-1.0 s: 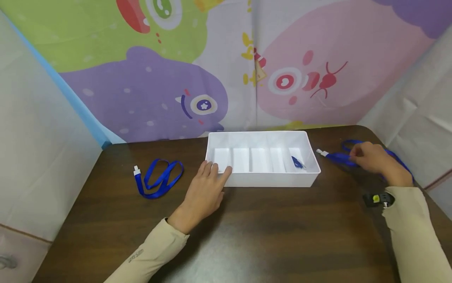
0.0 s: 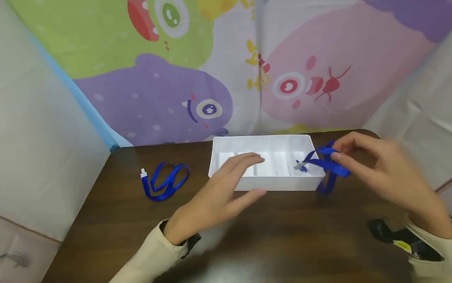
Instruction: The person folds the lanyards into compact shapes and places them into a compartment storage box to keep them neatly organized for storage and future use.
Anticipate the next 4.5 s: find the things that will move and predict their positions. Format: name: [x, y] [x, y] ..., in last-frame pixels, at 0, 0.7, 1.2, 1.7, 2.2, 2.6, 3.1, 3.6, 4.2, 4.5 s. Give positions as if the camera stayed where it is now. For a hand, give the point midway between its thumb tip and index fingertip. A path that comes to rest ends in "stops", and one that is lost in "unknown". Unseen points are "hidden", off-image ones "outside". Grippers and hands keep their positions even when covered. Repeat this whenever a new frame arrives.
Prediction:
blue lanyard with white clip: [326, 164] [321, 196] [313, 209] [289, 241] [294, 217] [293, 206] [298, 193] [291, 165] [285, 152] [289, 150]
left hand: [260, 174] [271, 194] [236, 192] [253, 207] [238, 184] [230, 179] [222, 169] [208, 153] [185, 142] [180, 143]
right hand: [325, 156] [308, 183] [321, 231] [262, 216] [266, 191] [276, 193] [282, 190] [295, 174] [310, 165] [324, 166]

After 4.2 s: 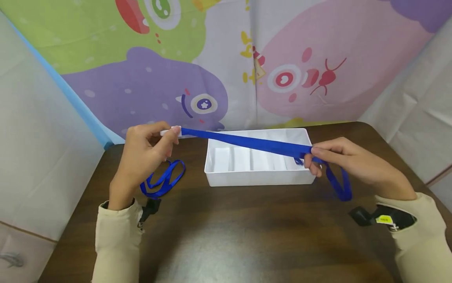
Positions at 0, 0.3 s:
right hand: [305, 159] [320, 160]

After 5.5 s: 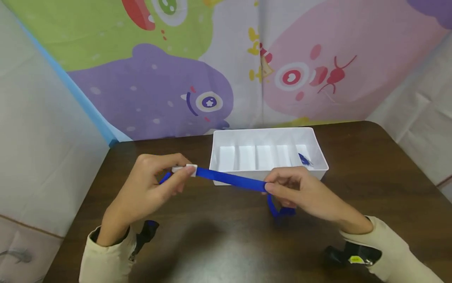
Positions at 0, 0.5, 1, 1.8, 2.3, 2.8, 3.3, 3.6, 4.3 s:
blue lanyard with white clip: [247, 183] [256, 161] [269, 149] [273, 146] [277, 148] [278, 148] [274, 154] [273, 153] [270, 155]
left hand: [192, 173] [182, 160] [178, 154] [176, 154] [173, 155] [177, 146] [171, 157] [172, 155] [186, 134]
right hand: [261, 188] [302, 167] [333, 148] [360, 144] [373, 144] [377, 142] [369, 145] [368, 145] [360, 150]

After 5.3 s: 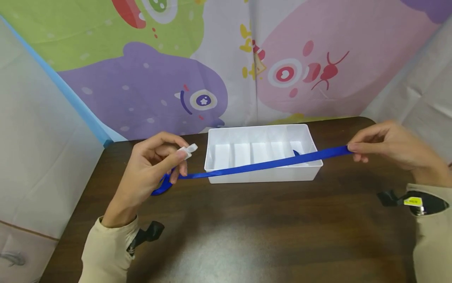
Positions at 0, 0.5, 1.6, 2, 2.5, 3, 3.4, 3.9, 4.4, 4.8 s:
blue lanyard with white clip: [258, 166] [248, 182] [259, 199] [268, 204] [266, 201] [274, 191] [276, 184] [273, 178] [269, 167] [269, 166]
left hand: [185, 152] [200, 166] [254, 176] [267, 186] [272, 190] [266, 187] [253, 182] [234, 179] [226, 172] [224, 169]
right hand: [342, 149] [317, 159] [291, 178] [287, 182] [278, 189] [291, 181] [306, 174] [317, 169] [320, 164] [321, 163]

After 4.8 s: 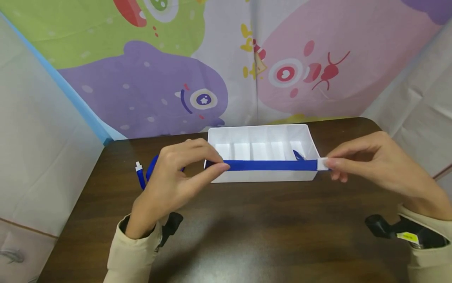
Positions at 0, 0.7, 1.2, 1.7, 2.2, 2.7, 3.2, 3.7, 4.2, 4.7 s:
blue lanyard with white clip: [268, 165] [268, 168] [274, 169] [273, 170] [272, 173] [266, 164] [263, 179] [252, 185] [259, 187] [265, 187]
left hand: [223, 168] [211, 172] [221, 170] [223, 173] [223, 187] [221, 167] [229, 169] [237, 166] [256, 183] [259, 183]
right hand: [321, 163] [324, 165] [336, 162] [333, 160] [329, 159] [312, 160] [298, 173] [284, 181] [269, 183] [264, 181]

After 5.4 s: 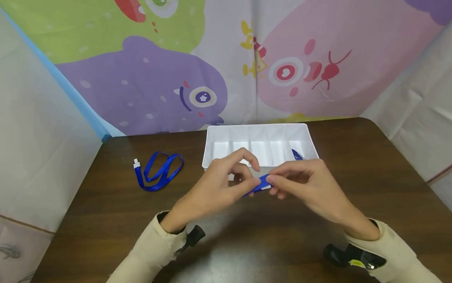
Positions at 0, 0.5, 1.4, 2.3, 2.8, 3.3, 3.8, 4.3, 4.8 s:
blue lanyard with white clip: [262, 184] [262, 186] [265, 167] [275, 174] [276, 168] [270, 171] [268, 176] [267, 188] [267, 195]
left hand: [256, 177] [257, 174] [242, 170] [252, 178] [249, 176] [242, 179] [239, 180] [245, 199] [249, 206]
right hand: [264, 180] [263, 180] [285, 164] [295, 160] [298, 158] [292, 165] [287, 171] [283, 181] [281, 185]

